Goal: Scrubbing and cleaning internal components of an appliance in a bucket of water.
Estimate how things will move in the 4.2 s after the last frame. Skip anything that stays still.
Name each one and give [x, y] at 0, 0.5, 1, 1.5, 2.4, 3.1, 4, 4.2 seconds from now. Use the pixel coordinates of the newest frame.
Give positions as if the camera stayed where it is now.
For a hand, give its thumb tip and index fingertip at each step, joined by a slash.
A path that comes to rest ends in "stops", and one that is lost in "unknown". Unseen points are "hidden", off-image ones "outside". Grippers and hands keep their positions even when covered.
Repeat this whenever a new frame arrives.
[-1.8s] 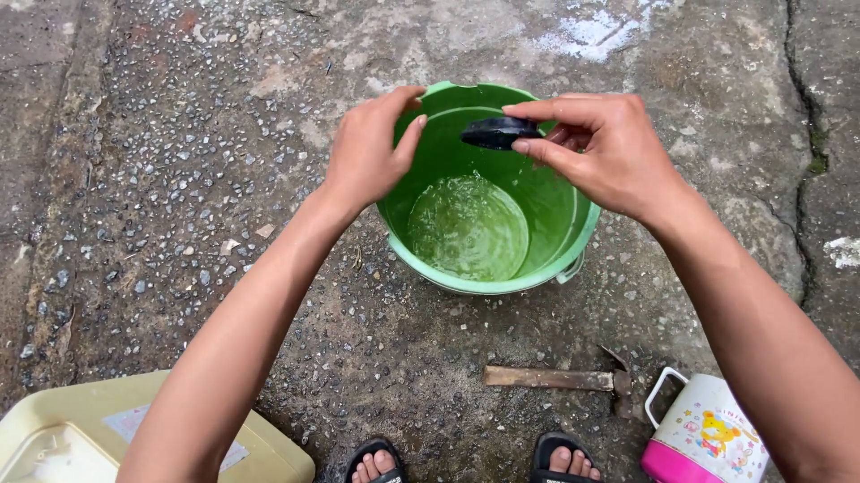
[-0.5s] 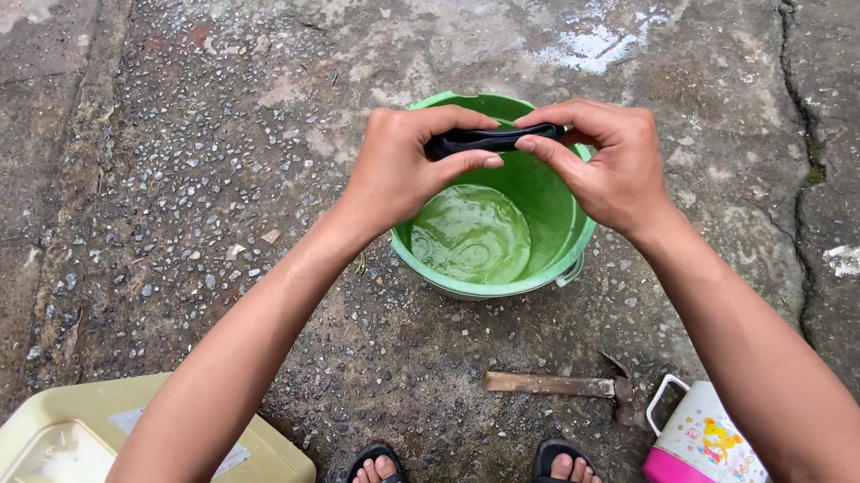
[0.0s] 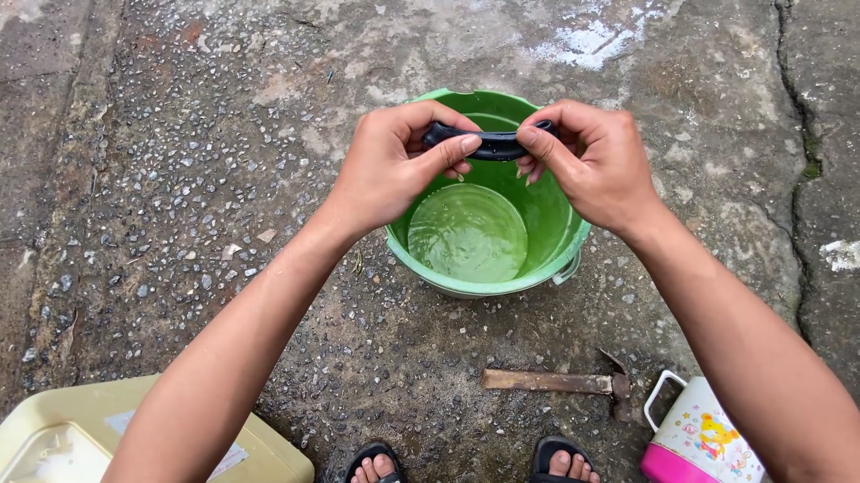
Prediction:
black rubber gasket ring: [490, 142] [483, 146] [473, 160] [503, 267] [520, 300] hidden [491, 293] [481, 291]
green plastic bucket: [486, 193] [486, 193] [486, 193] [486, 193] [529, 281] [522, 251] [510, 297] [510, 297]
left hand: [471, 141]/[473, 127] [470, 131]/[466, 147] [450, 118]/[456, 164] [432, 254]/[431, 237] [472, 274]/[468, 257] [457, 270]/[461, 259] [467, 257]/[465, 253] [470, 256]/[468, 254]
right hand: [523, 130]/[519, 134] [519, 119]/[515, 152] [502, 124]/[505, 184] [508, 255]/[513, 246] [575, 260]/[580, 259] [587, 243]/[587, 244] [505, 282]/[514, 275] [501, 293]/[503, 284]

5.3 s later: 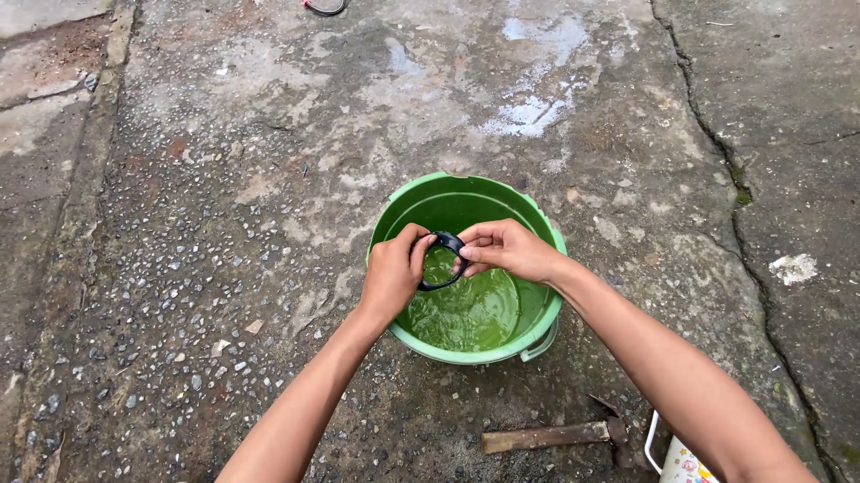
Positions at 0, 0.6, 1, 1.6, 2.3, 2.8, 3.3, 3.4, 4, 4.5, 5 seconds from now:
black rubber gasket ring: [439, 260] [453, 230] [451, 212] [412, 157] [471, 237] [447, 238] [442, 243] [445, 249] [452, 271] [456, 288] [480, 330]
green plastic bucket: [466, 268] [466, 268] [466, 268] [466, 268] [466, 268] [466, 268] [466, 268] [466, 268] [466, 268] [466, 268] [484, 280]
left hand: [430, 237]/[428, 242] [437, 242]/[431, 220] [416, 192]/[438, 180] [393, 195]/[393, 147] [461, 277]/[483, 259] [440, 254]/[433, 244] [417, 250]/[426, 242] [417, 257]/[428, 250] [431, 278]/[432, 266] [436, 299]/[434, 293] [400, 282]/[356, 229]
right hand: [463, 252]/[453, 245] [482, 220]/[486, 207] [476, 210]/[485, 199] [537, 172]/[498, 185] [488, 201]/[459, 205] [459, 243]/[459, 214] [467, 247]/[463, 229] [469, 250]/[464, 236] [464, 282]/[463, 274] [477, 290]/[468, 289] [502, 337]/[500, 325]

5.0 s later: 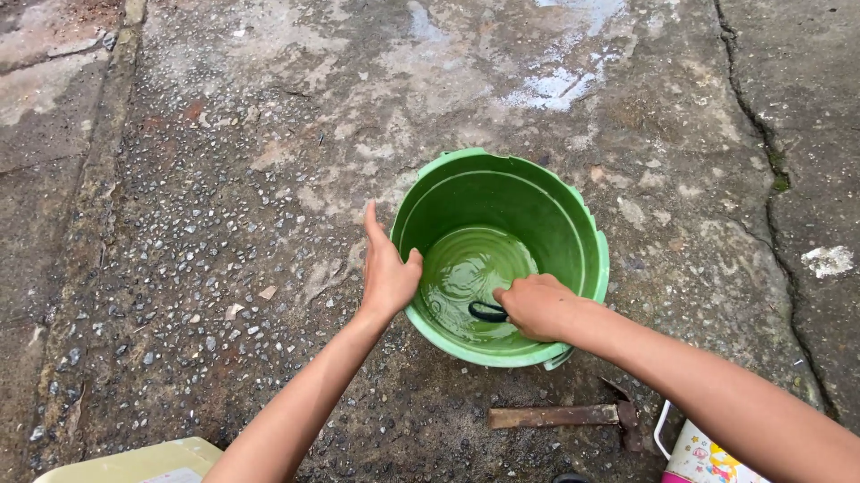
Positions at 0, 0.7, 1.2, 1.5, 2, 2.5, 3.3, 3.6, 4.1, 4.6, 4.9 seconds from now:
black rubber gasket ring: [490, 311] hidden hidden hidden hidden [509, 311] [516, 302] [485, 269] [503, 174] [492, 175] [446, 255]
green plastic bucket: [499, 259] [559, 295] [563, 294] [564, 295] [561, 294] [567, 294] [569, 294] [537, 265] [498, 236] [486, 231] [486, 231]
left hand: [412, 259]/[369, 203] [463, 272]/[483, 213] [464, 270]/[485, 210] [465, 267]/[487, 208] [463, 264]/[482, 209] [469, 260]/[490, 208] [473, 257]/[492, 206] [435, 236]/[449, 192] [423, 188]/[424, 156] [490, 207]/[482, 138] [437, 260]/[445, 241]
right hand: [512, 320]/[511, 308] [524, 303]/[535, 306] [514, 310]/[522, 317] [525, 298]/[532, 305] [519, 306]/[523, 310] [530, 302]/[530, 305] [534, 294]/[533, 298] [502, 275]/[510, 266] [524, 208]/[524, 187] [535, 195]/[519, 175] [510, 259]/[491, 198]

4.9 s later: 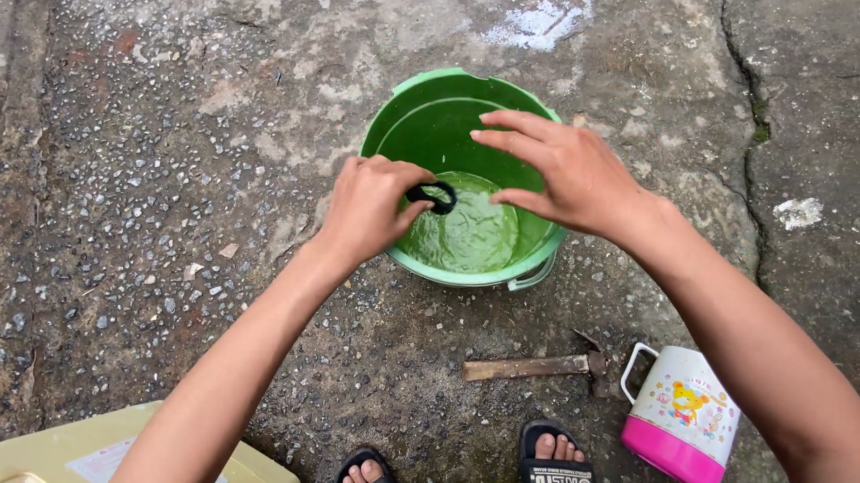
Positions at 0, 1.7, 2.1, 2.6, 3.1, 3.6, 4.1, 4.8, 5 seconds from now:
black rubber gasket ring: [430, 199] [425, 202] [467, 140] [636, 199] [592, 232] [583, 247] stops
green plastic bucket: [462, 180] [462, 180] [462, 180] [462, 180] [462, 180] [462, 180] [444, 238] [447, 238] [452, 234]
rusty metal heating element: hidden hidden [321, 154] [499, 162] [500, 170] [486, 236] [440, 238] [441, 232] [430, 236]
left hand: [420, 204]/[428, 183] outside [294, 185]/[280, 191] [474, 169]/[472, 177] [480, 176]/[470, 183] [466, 245]/[463, 254] [437, 245]/[444, 240] [440, 244]/[445, 240] [427, 251]/[431, 243]
right hand: [497, 200]/[478, 133] [457, 200]/[450, 166] [475, 146]/[481, 136] [619, 203]/[630, 205] [572, 239]/[596, 226] [518, 145]/[545, 84] [534, 180]/[511, 146] [541, 186]/[517, 152] [544, 185]/[522, 151]

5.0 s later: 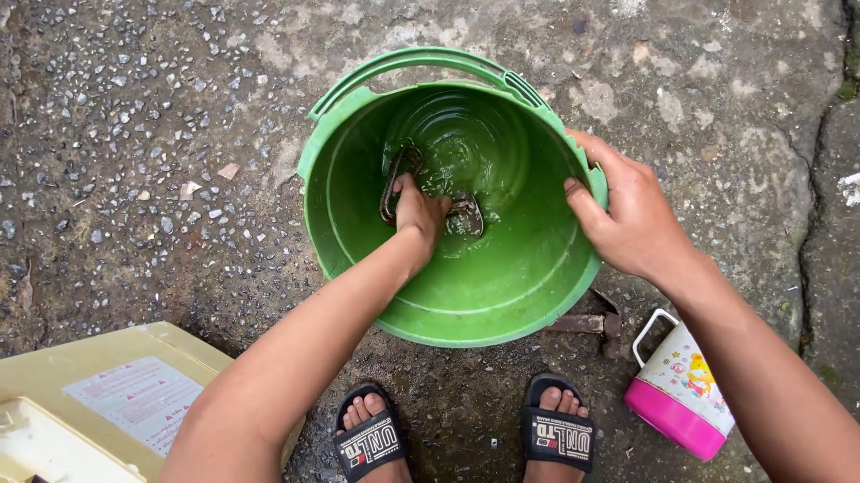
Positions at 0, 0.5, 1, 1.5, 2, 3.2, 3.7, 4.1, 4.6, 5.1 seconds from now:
green plastic bucket: [451, 208] [465, 188] [482, 152] [498, 137] stops
rusty metal heating element: [427, 199] [434, 202] [421, 161] [417, 135] [432, 98] [420, 106] [403, 144] [400, 150] [404, 135] [400, 133]
left hand: [422, 217]/[429, 206] [439, 185]/[431, 194] [428, 168]/[431, 152] [415, 160]/[411, 162] [447, 166]/[456, 155] [447, 127]/[439, 148] [447, 140]/[461, 130] [452, 134]/[466, 147] stops
right hand: [577, 187]/[556, 133] [589, 178]/[590, 95] [618, 150]/[606, 54] [535, 164]/[555, 88] [493, 142]/[492, 124] [456, 190]/[461, 186] [462, 190]/[465, 181] [461, 195]/[463, 186] [460, 195]/[463, 190] [458, 197]/[459, 193]

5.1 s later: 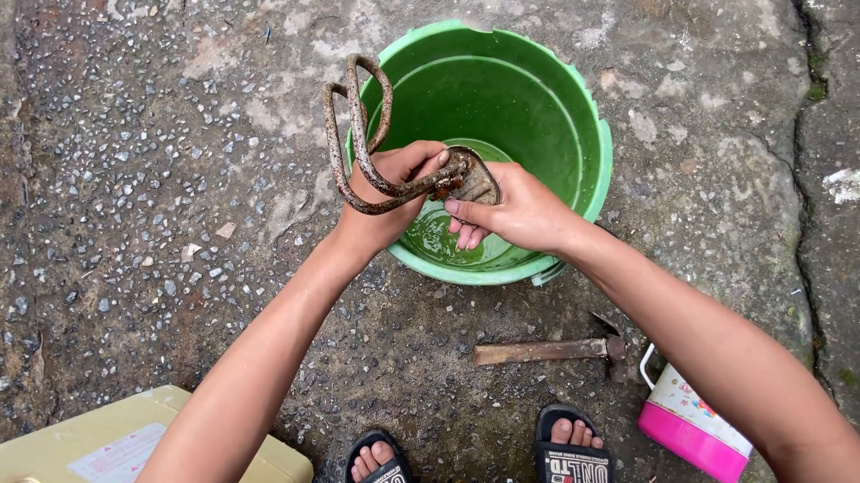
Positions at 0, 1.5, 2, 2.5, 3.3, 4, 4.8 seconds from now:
rusty metal heating element: [394, 156] [391, 146] [409, 131] [410, 139] [412, 130] [524, 88] [418, 108]
left hand: [440, 154]/[451, 159] [427, 153]/[439, 153] [416, 166]/[448, 138] [428, 172]/[451, 141] [421, 164]/[450, 143] [434, 151]/[439, 127] [425, 160]/[438, 135]
right hand: [450, 206]/[450, 204] [455, 181]/[456, 161] [470, 162]/[450, 155] [468, 165]/[454, 157] [459, 177]/[443, 152] [475, 149]/[467, 137] [461, 158]/[455, 110]

